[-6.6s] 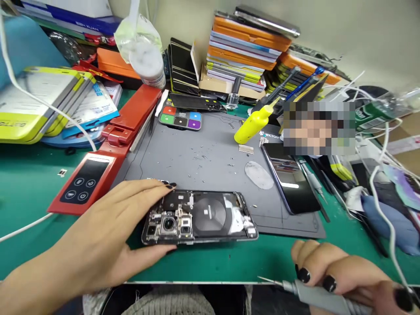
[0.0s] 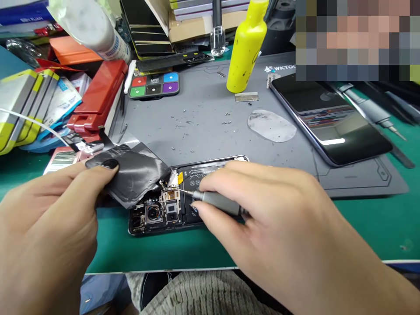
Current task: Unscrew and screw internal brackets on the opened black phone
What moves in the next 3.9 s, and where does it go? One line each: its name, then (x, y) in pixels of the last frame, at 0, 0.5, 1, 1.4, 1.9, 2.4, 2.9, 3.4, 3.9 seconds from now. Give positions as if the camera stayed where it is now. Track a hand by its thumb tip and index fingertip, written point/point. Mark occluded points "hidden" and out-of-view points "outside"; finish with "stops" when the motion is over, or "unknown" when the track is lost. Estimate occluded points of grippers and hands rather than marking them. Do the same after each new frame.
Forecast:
opened black phone: (188, 197) (188, 197) (186, 198) (177, 202) (181, 197) (175, 192) (173, 191) (176, 194) (184, 195)
gray precision screwdriver: (220, 202) (213, 167) (209, 183) (205, 176) (206, 175) (199, 158) (189, 157) (202, 170) (209, 165)
black wireless charging coil sheet: hidden hidden (148, 156) (166, 155) (171, 141) (155, 146) (150, 145) (161, 145) (158, 148)
right hand: (205, 195)/(209, 208) (208, 170)/(198, 180) (190, 179)/(182, 194) (188, 175)/(178, 189) (192, 176)/(182, 191) (183, 161)/(173, 178) (186, 161)/(187, 182) (199, 173)/(194, 195) (190, 174)/(186, 198)

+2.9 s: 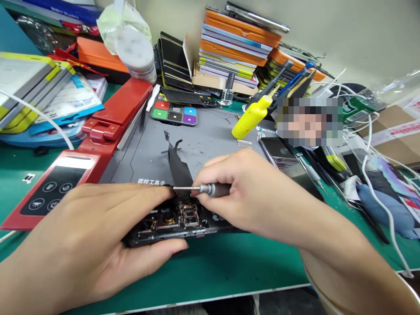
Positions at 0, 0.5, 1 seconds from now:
gray precision screwdriver: (214, 190) (225, 203) (230, 200)
black wireless charging coil sheet: (179, 172) (189, 174) (184, 176)
left hand: (170, 234)/(168, 214) (153, 227)/(175, 212) (177, 257)/(189, 213)
right hand: (207, 192)/(215, 213) (220, 205)/(220, 225) (213, 204)/(211, 226)

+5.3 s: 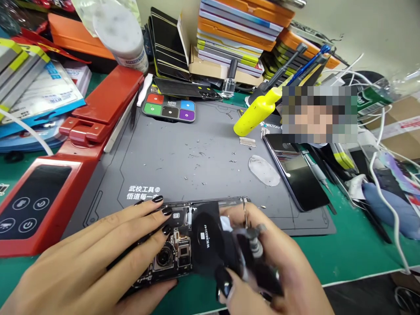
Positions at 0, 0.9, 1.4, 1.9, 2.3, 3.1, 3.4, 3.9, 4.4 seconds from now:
opened black phone: hidden hidden hidden (188, 241) (196, 246) (199, 243) (197, 249) (185, 241) (185, 239)
gray precision screwdriver: (256, 251) (220, 250) (226, 232) (239, 234) (270, 237) (247, 247) (266, 243) hidden hidden
black wireless charging coil sheet: (214, 241) (210, 252) (210, 226) (217, 221) (230, 251) (217, 242) (219, 235) (217, 235) (217, 238)
right hand: (210, 239)/(207, 238) (203, 239)/(200, 244) (203, 229)/(213, 245) (209, 228)/(222, 246) (233, 244)/(239, 248) (213, 282)/(234, 274) (228, 271)/(234, 252) (200, 231)/(200, 244) (201, 225)/(193, 229)

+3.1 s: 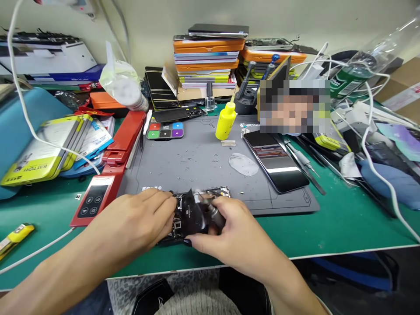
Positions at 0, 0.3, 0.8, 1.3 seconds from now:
opened black phone: (186, 217) (181, 218) (177, 218) (183, 221)
gray precision screwdriver: (215, 215) (226, 210) hidden hidden
left hand: (170, 208)/(169, 216) (167, 210)/(173, 205) (161, 237)/(166, 205) (164, 259)/(171, 234)
right hand: (193, 237)/(203, 229) (201, 229)/(205, 218) (184, 208)/(185, 216) (186, 206)/(181, 208)

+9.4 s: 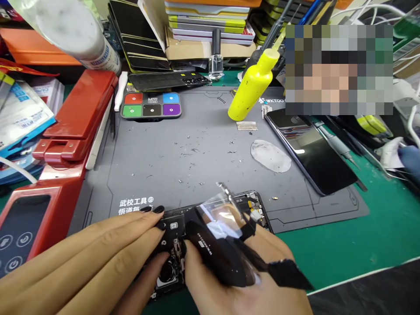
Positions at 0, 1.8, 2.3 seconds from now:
black wireless charging coil sheet: (220, 247) (215, 239) (217, 236)
right hand: (203, 236)/(197, 255) (206, 225)/(199, 256) (200, 229)/(197, 255)

